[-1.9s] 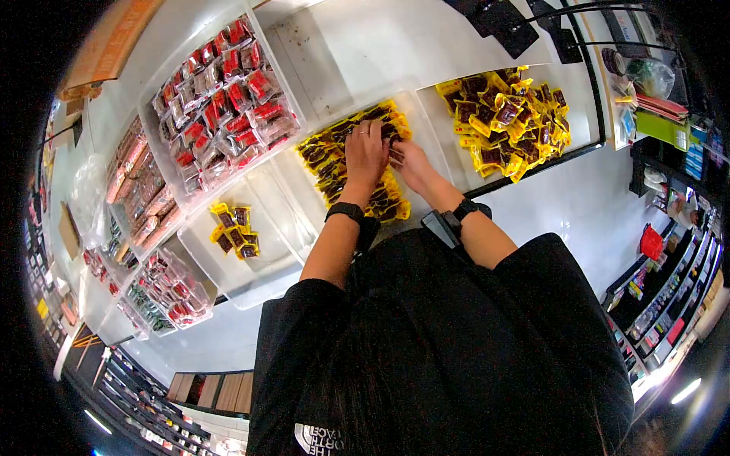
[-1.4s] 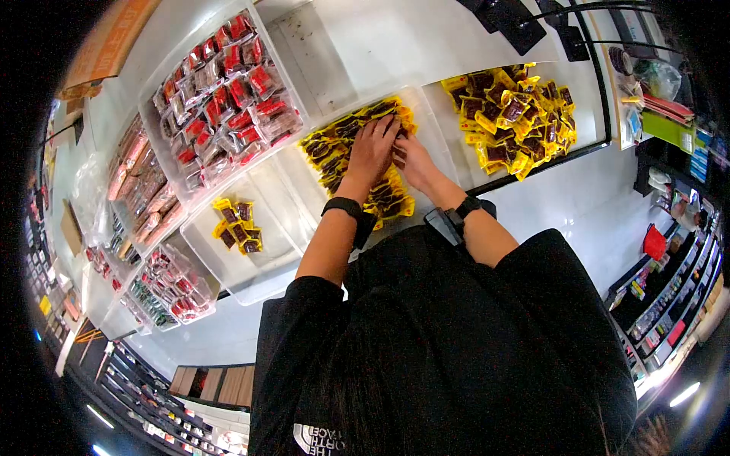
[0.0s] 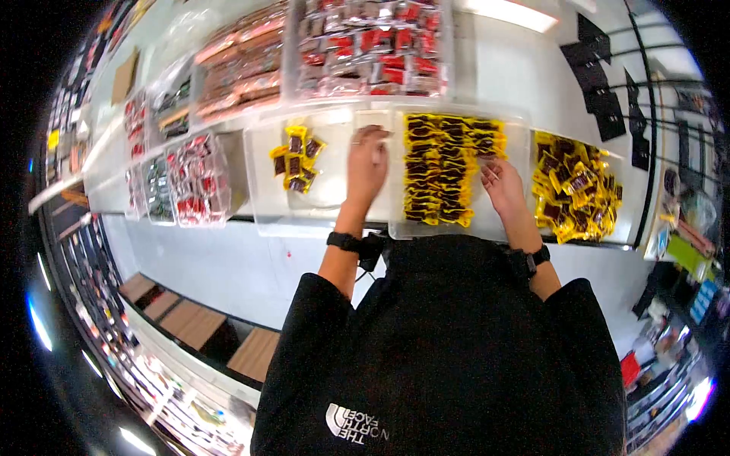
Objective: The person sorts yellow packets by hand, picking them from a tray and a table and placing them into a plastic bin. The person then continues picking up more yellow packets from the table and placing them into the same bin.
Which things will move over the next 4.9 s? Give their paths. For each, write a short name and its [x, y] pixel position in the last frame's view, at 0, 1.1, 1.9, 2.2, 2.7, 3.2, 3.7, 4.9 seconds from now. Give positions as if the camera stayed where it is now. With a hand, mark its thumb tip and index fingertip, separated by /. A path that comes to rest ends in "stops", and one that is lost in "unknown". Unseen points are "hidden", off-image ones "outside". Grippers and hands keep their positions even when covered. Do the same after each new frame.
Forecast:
yellow snack packet: [279, 163] [286, 162] [498, 166] [498, 161] [498, 161] [499, 159] [500, 157] [495, 164]
left hand: [366, 141]/[368, 129] [286, 168]/[284, 168] [496, 171]/[495, 161] [493, 160]/[492, 156] [493, 157]/[500, 143] [492, 160]/[502, 140] [493, 154]/[507, 136] [499, 145]/[503, 130]
right hand: [494, 156]/[491, 154] [353, 175]/[350, 163] [500, 192]/[494, 193] [504, 169]/[502, 165] [498, 163]/[496, 160] [503, 161]/[497, 160] [505, 158]/[499, 156] [489, 167]/[492, 165]

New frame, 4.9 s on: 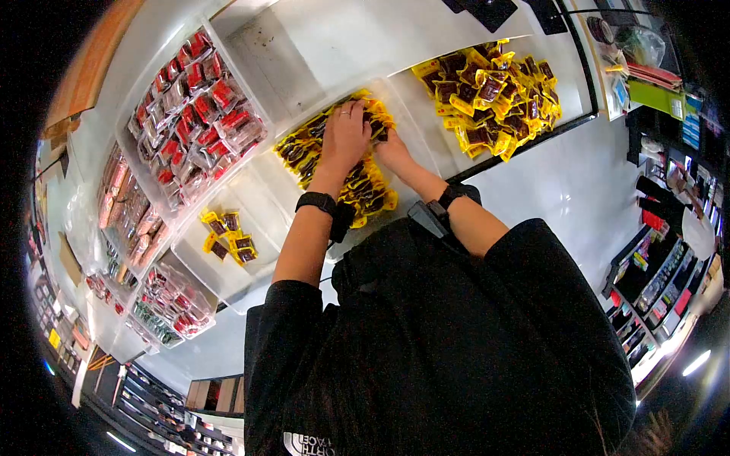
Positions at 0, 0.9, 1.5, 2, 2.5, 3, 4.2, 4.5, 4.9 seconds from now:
yellow snack packet: [233, 239] [233, 239] [233, 239] [233, 239] [234, 265] [374, 143] [382, 142] [385, 137] [388, 135]
left hand: [364, 117]/[358, 99] [362, 121]/[357, 99] [239, 250]/[225, 252] [253, 252]/[235, 258] [252, 246]/[240, 241] [370, 154]/[351, 126] [371, 142]/[369, 139] [374, 140]/[375, 133] [376, 138]/[379, 134]
right hand: [377, 137]/[381, 130] [374, 141]/[374, 144] [267, 227]/[251, 223] [268, 236]/[256, 234] [290, 222]/[272, 196] [373, 164]/[372, 141] [377, 147]/[376, 140] [384, 141]/[381, 142] [391, 137]/[381, 139]

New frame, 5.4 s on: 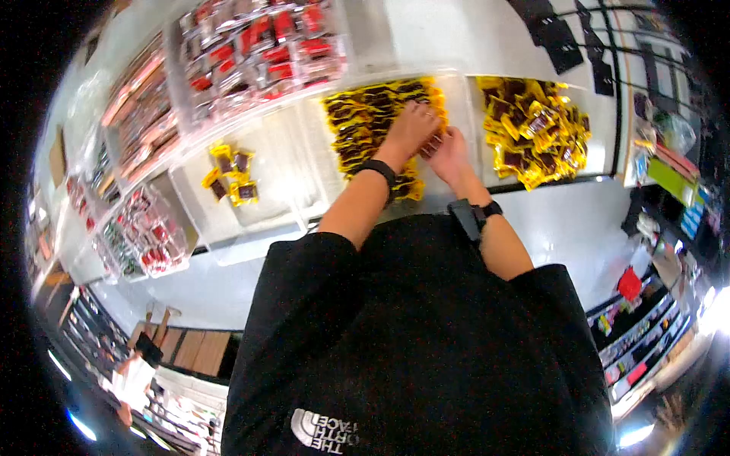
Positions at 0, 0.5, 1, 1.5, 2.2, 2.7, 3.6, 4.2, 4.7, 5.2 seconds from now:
yellow snack packet: [245, 192] [249, 188] [253, 185] [246, 190] [448, 146] [445, 138] [444, 136] [445, 135] [445, 131] [445, 129]
left hand: [436, 127]/[441, 121] [234, 176]/[228, 174] [259, 187]/[234, 193] [246, 187]/[240, 185] [444, 149]/[442, 135] [435, 136]/[435, 134] [435, 132]/[436, 127] [435, 129]/[441, 122] [430, 136]/[449, 122] [433, 137]/[443, 118]
right hand: [454, 126]/[440, 126] [303, 145]/[303, 140] [284, 186]/[283, 181] [270, 191]/[256, 175] [452, 151]/[450, 146] [440, 143]/[440, 138] [441, 135]/[435, 135] [450, 132]/[443, 131] [446, 130]/[439, 127] [451, 125]/[441, 128]

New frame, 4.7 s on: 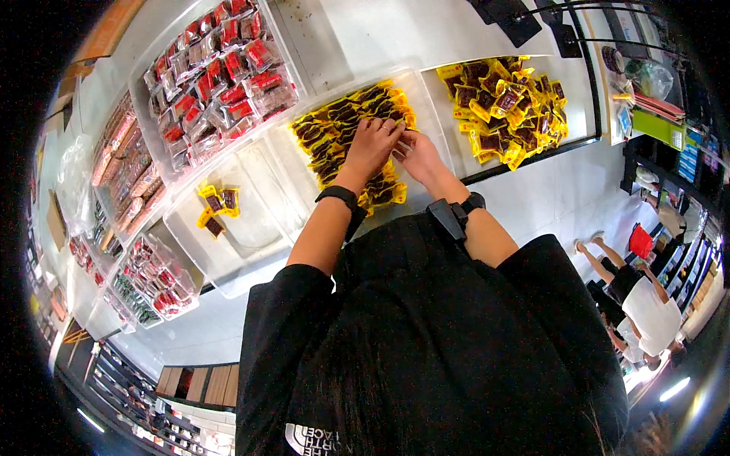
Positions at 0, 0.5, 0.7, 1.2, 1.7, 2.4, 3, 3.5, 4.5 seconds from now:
yellow snack packet: [405, 129] [404, 128] [398, 135] [405, 124] [400, 127] [387, 137] [387, 137] [387, 137] hidden
yellow snack packet: [212, 201] [212, 201] [212, 201] [212, 201] [212, 201] [212, 201] [211, 198] [210, 212] [410, 147]
left hand: [391, 138]/[406, 119] [393, 138]/[398, 117] [385, 118]/[376, 88] [391, 113]/[394, 87] [391, 124]/[385, 93] [338, 144]/[332, 119] [217, 201]/[201, 205] [217, 205]/[207, 211] [404, 152]/[408, 142]
right hand: [405, 128]/[398, 127] [408, 122]/[399, 127] [404, 125]/[395, 129] [400, 123]/[391, 127] [402, 121]/[395, 128] [399, 139]/[394, 147] [238, 234]/[233, 228] [246, 234]/[241, 225] [419, 166]/[433, 158]

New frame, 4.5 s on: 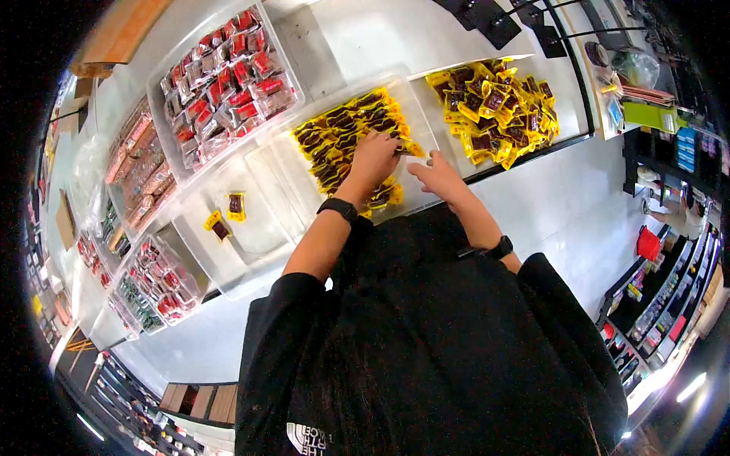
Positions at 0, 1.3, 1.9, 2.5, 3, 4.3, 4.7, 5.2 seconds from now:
yellow snack packet: [404, 149] [397, 149] [388, 141] [391, 143] [391, 143] hidden hidden hidden
yellow snack packet: [236, 205] [236, 205] [236, 205] [233, 202] [257, 205] [408, 160] [406, 159] [402, 155]
left hand: [398, 152]/[401, 142] [388, 140]/[388, 137] [269, 172]/[267, 164] [238, 204]/[225, 209] [265, 206]/[261, 195] [401, 149]/[403, 137] [404, 145]/[407, 140] [399, 139]/[402, 132]
right hand: [410, 162]/[425, 157] [399, 139]/[394, 140] [367, 138]/[368, 137] [267, 230]/[261, 226] [271, 205]/[248, 185] [413, 149]/[408, 149] [409, 144]/[401, 144] [407, 140]/[397, 139]

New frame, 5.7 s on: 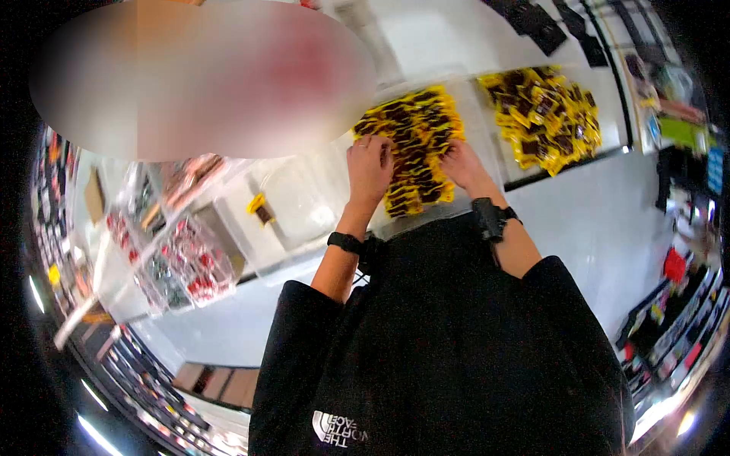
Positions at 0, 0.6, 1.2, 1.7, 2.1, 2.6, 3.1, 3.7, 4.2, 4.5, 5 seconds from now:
yellow snack packet: [261, 211] [266, 203] [283, 192] [417, 168] [470, 165] [466, 166] [458, 154] [464, 155] [468, 158] [458, 152] [458, 152]
left hand: [384, 148]/[385, 141] [278, 206]/[259, 208] [289, 194]/[281, 196] [408, 196]/[397, 180] [464, 173]/[458, 160] [463, 161]/[460, 151] [457, 149]/[459, 145] [460, 150]/[463, 143] [461, 147]/[465, 140] [396, 180]/[389, 171] [379, 203]/[361, 190]
right hand: [458, 136]/[454, 144] [375, 150]/[373, 132] [346, 189]/[344, 180] [413, 169]/[409, 158] [467, 171]/[465, 166] [473, 157]/[472, 157] [467, 152]/[460, 150] [473, 143]/[462, 144] [479, 138]/[464, 142] [498, 173]/[497, 167] [485, 170]/[482, 154]

